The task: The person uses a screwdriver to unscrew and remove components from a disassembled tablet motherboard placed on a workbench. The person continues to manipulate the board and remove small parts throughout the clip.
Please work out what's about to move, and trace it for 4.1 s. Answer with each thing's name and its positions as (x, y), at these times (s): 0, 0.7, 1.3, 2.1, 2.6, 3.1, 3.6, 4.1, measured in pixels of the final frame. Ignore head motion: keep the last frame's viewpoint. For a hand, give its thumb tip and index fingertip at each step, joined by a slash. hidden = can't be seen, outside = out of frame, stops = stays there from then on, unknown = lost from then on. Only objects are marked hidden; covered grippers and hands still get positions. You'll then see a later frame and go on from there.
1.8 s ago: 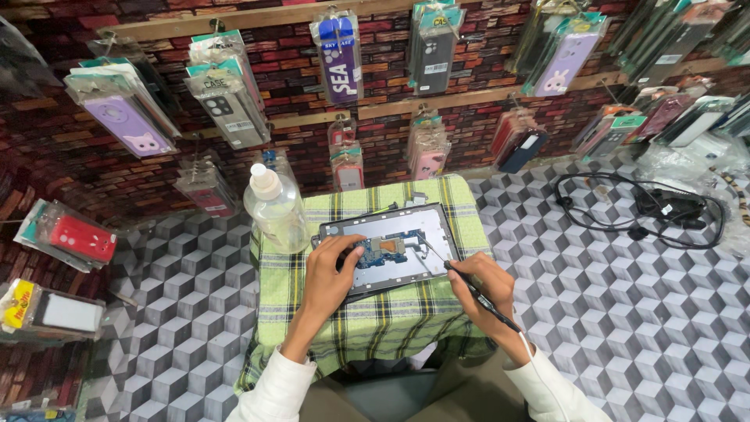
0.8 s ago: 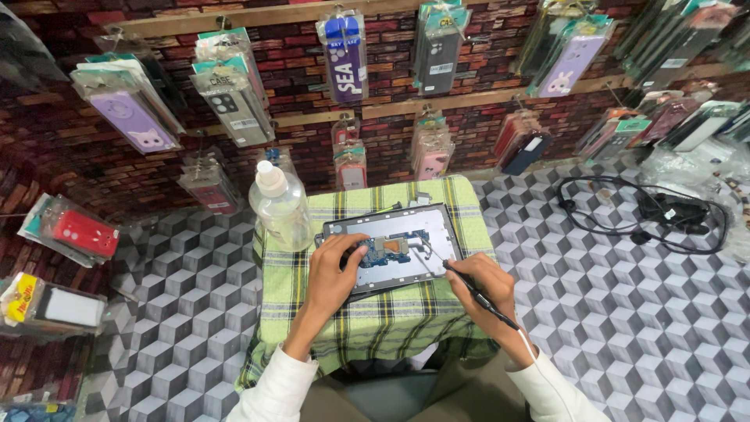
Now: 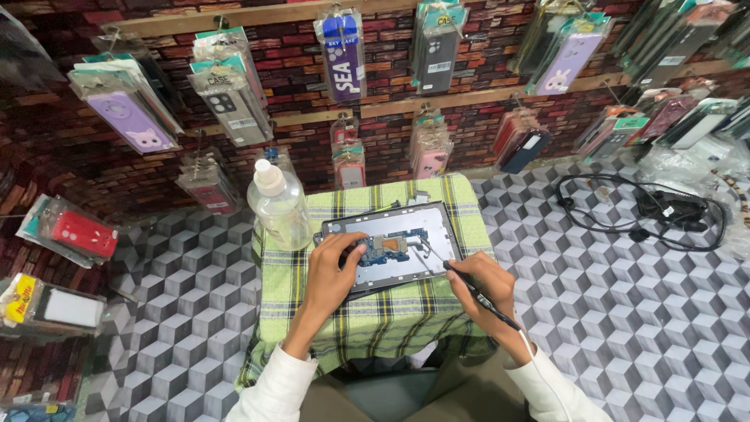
black corded screwdriver-like soldering iron: (472, 290) (473, 290) (472, 291) (472, 292) (469, 294) (460, 298) stops
right hand: (452, 270)/(455, 263) (452, 272)/(454, 265) (451, 274)/(455, 268) (450, 274)/(455, 269) (447, 278)/(451, 272) (438, 288)/(441, 279) stops

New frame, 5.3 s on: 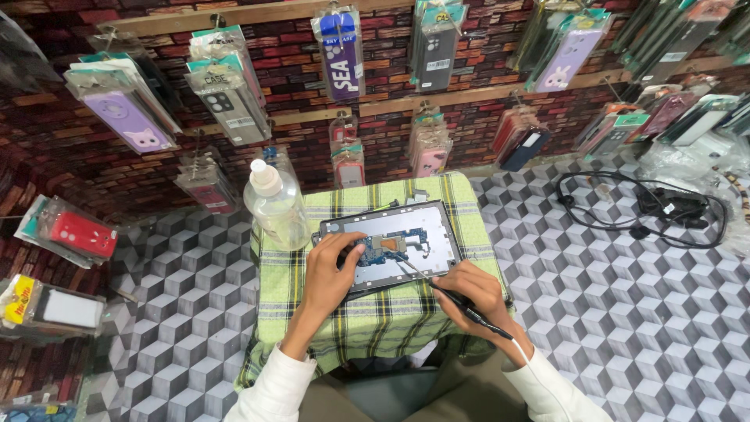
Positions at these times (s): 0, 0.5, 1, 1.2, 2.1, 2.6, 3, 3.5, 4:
black corded screwdriver-like soldering iron: (458, 300) (456, 299) (465, 301) (463, 300) (464, 302) (465, 301) (473, 294) (468, 291) (460, 293)
right hand: (438, 291)/(438, 281) (435, 292)/(434, 280) (444, 286)/(445, 280) (443, 287)/(444, 281) (445, 289)/(446, 284) (446, 288)/(449, 283) (453, 274)/(456, 271) (447, 274)/(450, 270) (441, 277)/(443, 270)

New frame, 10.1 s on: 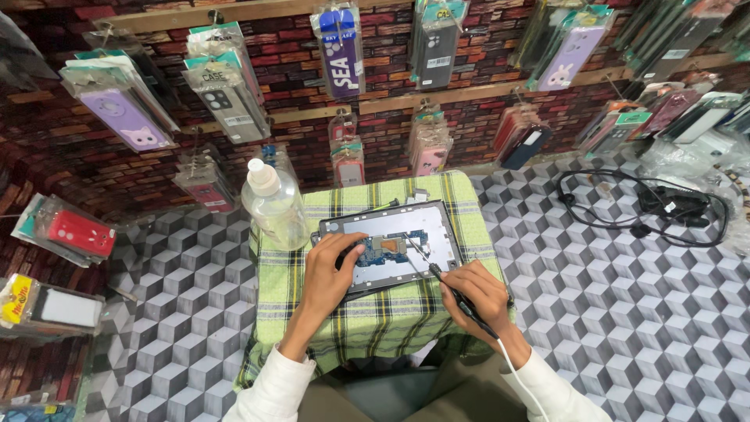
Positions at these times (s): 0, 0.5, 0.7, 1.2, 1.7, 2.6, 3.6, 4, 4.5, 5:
black corded screwdriver-like soldering iron: (456, 293) (452, 292) (449, 293) (452, 292) (459, 292) (470, 294) stops
right hand: (444, 281)/(446, 277) (439, 283)/(441, 278) (437, 285)/(439, 278) (439, 282)/(442, 277) (447, 281)/(449, 276) (459, 281)/(460, 279) stops

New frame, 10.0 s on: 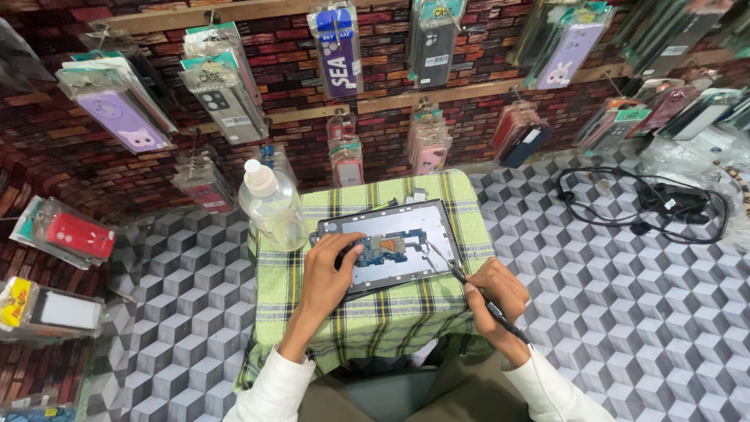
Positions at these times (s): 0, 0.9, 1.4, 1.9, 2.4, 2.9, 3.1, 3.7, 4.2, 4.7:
left hand: (361, 248)/(362, 234) (361, 248)/(362, 235) (361, 248)/(362, 235) (361, 248)/(363, 235) (360, 247)/(361, 235) (352, 240)/(353, 235) (351, 240)/(352, 235) (351, 239)/(351, 234) (355, 243)/(354, 234) (374, 262)/(359, 227)
right hand: (470, 282)/(471, 282) (470, 280)/(470, 281) (469, 280)/(469, 281) (467, 280)/(468, 279) (470, 280)/(471, 279) (472, 283)/(474, 280) (471, 282)/(473, 280) (468, 284)/(469, 280) (459, 284)/(458, 280) (455, 284)/(455, 280)

